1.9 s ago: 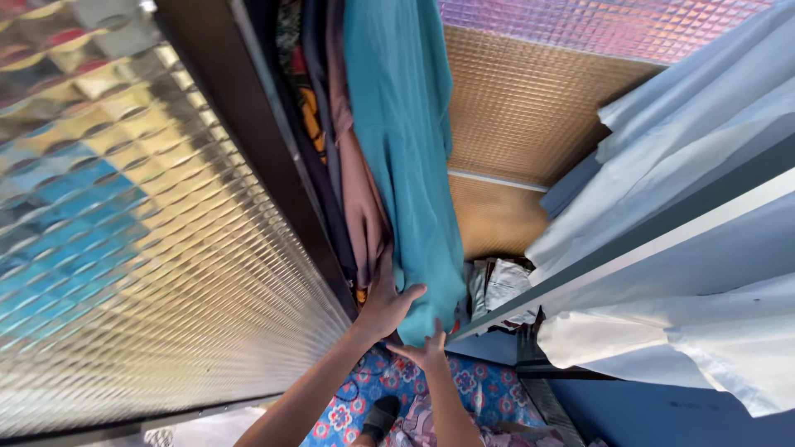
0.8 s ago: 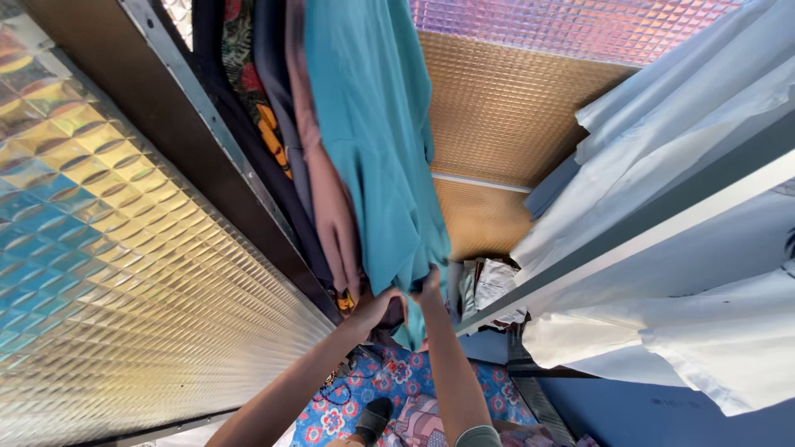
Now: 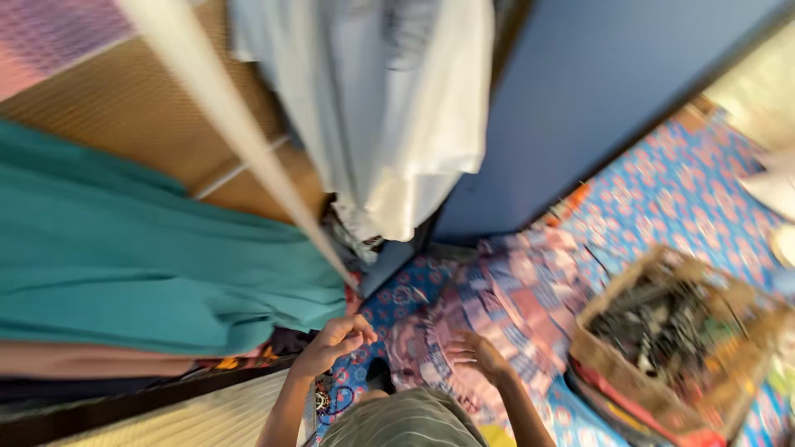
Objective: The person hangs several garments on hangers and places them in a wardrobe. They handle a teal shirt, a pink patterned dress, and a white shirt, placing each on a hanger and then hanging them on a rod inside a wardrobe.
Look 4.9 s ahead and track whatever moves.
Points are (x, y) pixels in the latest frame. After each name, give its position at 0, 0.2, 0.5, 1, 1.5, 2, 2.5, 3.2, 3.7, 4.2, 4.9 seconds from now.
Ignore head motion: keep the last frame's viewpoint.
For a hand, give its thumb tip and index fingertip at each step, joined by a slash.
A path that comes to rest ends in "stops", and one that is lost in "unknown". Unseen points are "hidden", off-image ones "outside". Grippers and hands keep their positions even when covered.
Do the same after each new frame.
black plastic hanger: hidden hidden hidden hidden hidden hidden hidden (736, 346) (735, 341) (708, 349) (630, 371)
tan wire hanger: hidden hidden (736, 348) (736, 348) (736, 348) (736, 348) (736, 348) (719, 340) (702, 317) (675, 309) (672, 307)
left hand: (361, 339)/(370, 338) (447, 348)/(451, 346) (559, 354)/(560, 349) (603, 379)/(598, 376) (577, 363)/(577, 362) (681, 376)/(681, 373) (734, 362)/(726, 356) (678, 373)/(669, 370) (605, 363)/(600, 362) (610, 358)/(603, 354) (614, 374)/(596, 375)
right hand: (465, 330)/(447, 327) (515, 349)/(498, 342) (588, 391)/(567, 380) (621, 427)/(606, 417) (626, 422)/(622, 413) (675, 378)/(675, 372) (669, 330)/(671, 330) (708, 352)/(720, 353) (719, 370)/(708, 362) (727, 386)/(720, 381) (682, 349)/(662, 356)

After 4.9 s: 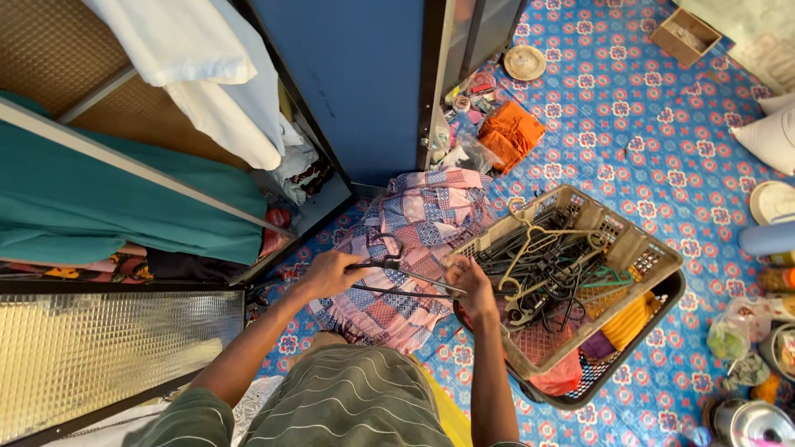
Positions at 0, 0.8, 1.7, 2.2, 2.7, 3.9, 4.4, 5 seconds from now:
pink patchwork dress: (410, 255) (410, 255) (407, 243) (399, 247) (393, 249) (384, 247) (362, 232) (377, 243)
black plastic hanger: (395, 273) (312, 211) (316, 186) (321, 192) (324, 191) (339, 207) (376, 231) (400, 272)
left hand: (365, 271)/(355, 271) (270, 222)/(276, 228) (273, 186)/(273, 201) (291, 191)/(291, 206) (287, 192)/(287, 207) (305, 206)/(303, 220) (352, 219)/(353, 220) (387, 207)/(399, 174)
right hand: (463, 261)/(445, 267) (389, 237)/(411, 250) (371, 249)/(374, 256) (342, 261)/(345, 270) (328, 266)/(340, 278) (336, 263)/(341, 268) (380, 252)/(389, 241) (388, 302)/(388, 308)

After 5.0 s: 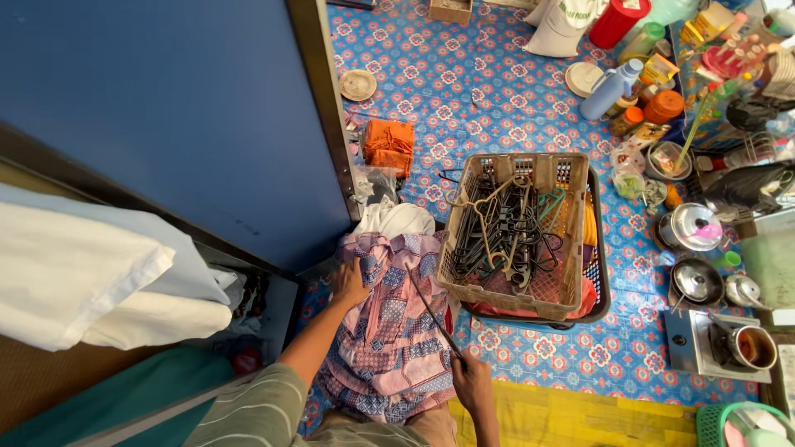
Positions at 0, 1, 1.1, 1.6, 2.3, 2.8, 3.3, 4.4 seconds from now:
pink patchwork dress: (391, 317) (366, 334) (352, 351) outside (327, 418) (382, 384) (432, 404) (450, 399)
black plastic hanger: (437, 320) (436, 289) (424, 278) (396, 240) (346, 296) (501, 214) (542, 221) (526, 241)
left hand: (371, 282)/(357, 248) (322, 293)/(314, 298) (309, 317)/(302, 316) outside/(247, 433) outside (289, 403)/(284, 394) (370, 406)/(364, 386) (412, 365)/(405, 365)
right hand: (453, 353)/(456, 357) (438, 334)/(453, 338) (429, 323)/(446, 320) (380, 279)/(388, 263) (357, 381)/(345, 322) (482, 300)/(494, 292) (516, 305)/(537, 305) (516, 341)/(533, 330)

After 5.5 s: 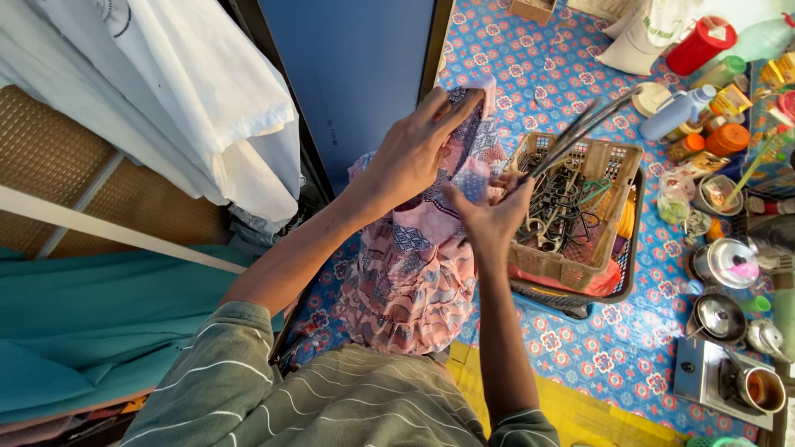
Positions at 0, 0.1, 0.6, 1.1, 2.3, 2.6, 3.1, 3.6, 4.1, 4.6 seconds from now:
pink patchwork dress: (416, 248) (418, 252) (445, 232) (452, 181) (445, 238) (447, 245) (451, 264) (426, 264) (401, 250) (401, 237)
black plastic hanger: (565, 139) (579, 131) (615, 86) (737, 24) (634, 153) (535, 188) (490, 219) (453, 205) (435, 184) (458, 171)
left hand: (441, 142)/(477, 91) (440, 146)/(479, 100) (404, 130)/(408, 141) unknown
right hand: (447, 183)/(501, 173) (463, 175)/(501, 169) (579, 148)/(592, 141) (692, 47)/(713, 29) (629, 178)/(629, 213) (568, 222)/(578, 249) (535, 250)/(543, 267) (470, 200)/(474, 212) (444, 192)/(444, 205) (466, 190)/(471, 210)

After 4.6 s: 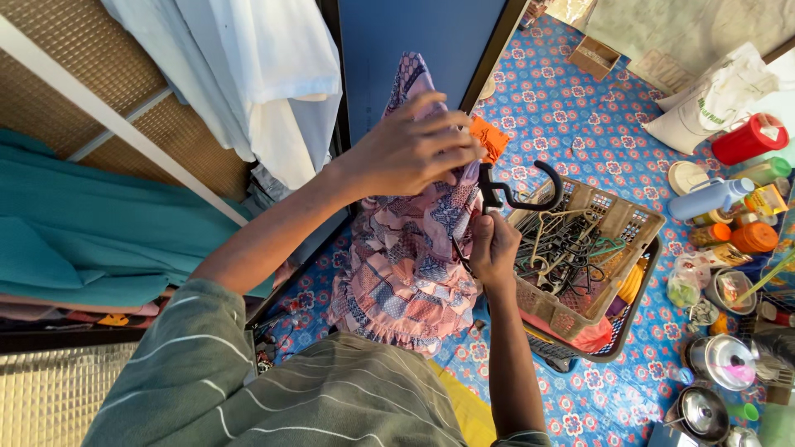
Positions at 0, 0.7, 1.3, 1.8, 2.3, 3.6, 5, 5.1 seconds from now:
pink patchwork dress: (407, 242) (406, 247) (416, 239) (432, 251) (469, 273) (447, 252) (439, 259) (438, 261)
black plastic hanger: (482, 196) (440, 173) (453, 151) (493, 179) (560, 198) (509, 174) (503, 182) (504, 181)
left hand: (455, 175)/(467, 155) (394, 145)/(416, 145) (421, 135)/(430, 125) (461, 163)/(471, 153) (527, 188)/(535, 175) (465, 152)/(466, 147) (454, 167)/(444, 167) (454, 167)/(443, 168)
right hand: (484, 218)/(482, 238) (478, 227)/(479, 220) (556, 248)/(553, 189) (542, 276)/(593, 206) (569, 252)/(606, 192) (545, 208)/(552, 196) (563, 217)/(563, 197) (564, 216)/(562, 198)

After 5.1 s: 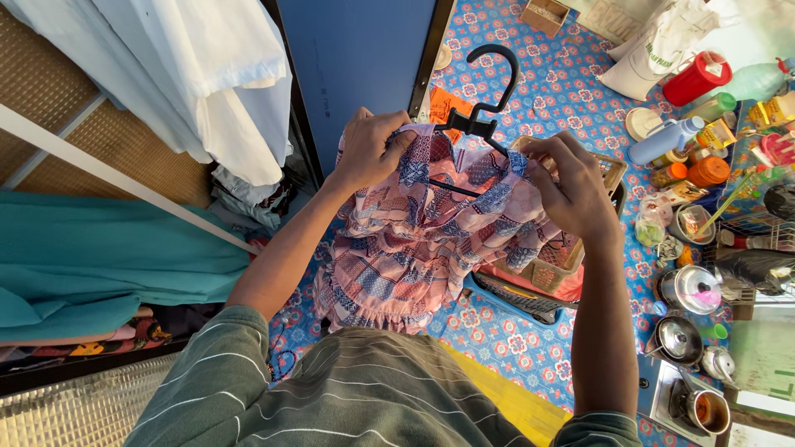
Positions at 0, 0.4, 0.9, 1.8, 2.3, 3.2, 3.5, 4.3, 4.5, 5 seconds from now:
pink patchwork dress: (416, 230) (414, 228) (416, 209) (416, 218) (411, 217) (409, 222) (409, 223) (401, 227) stops
black plastic hanger: (468, 139) (469, 132) (523, 69) (478, 82) (474, 81) (451, 96) (443, 97) (461, 115) (466, 113) (462, 107)
left hand: (417, 133)/(407, 136) (417, 120)/(405, 121) (401, 62)/(388, 57) (400, 71)/(389, 74) (396, 74)/(384, 75) (401, 80)/(393, 87) (395, 76)/(390, 84) (385, 123)/(382, 112) (371, 120)/(369, 113) (372, 108)/(370, 107)
right hand: (530, 164)/(526, 147) (517, 155)/(521, 142) (579, 92)/(589, 91) (566, 143)/(572, 140) (573, 139)/(573, 136) (540, 145)/(548, 145) (544, 151)/(550, 150) (512, 123)/(514, 119) (517, 119)/(518, 117) (508, 120)/(511, 114)

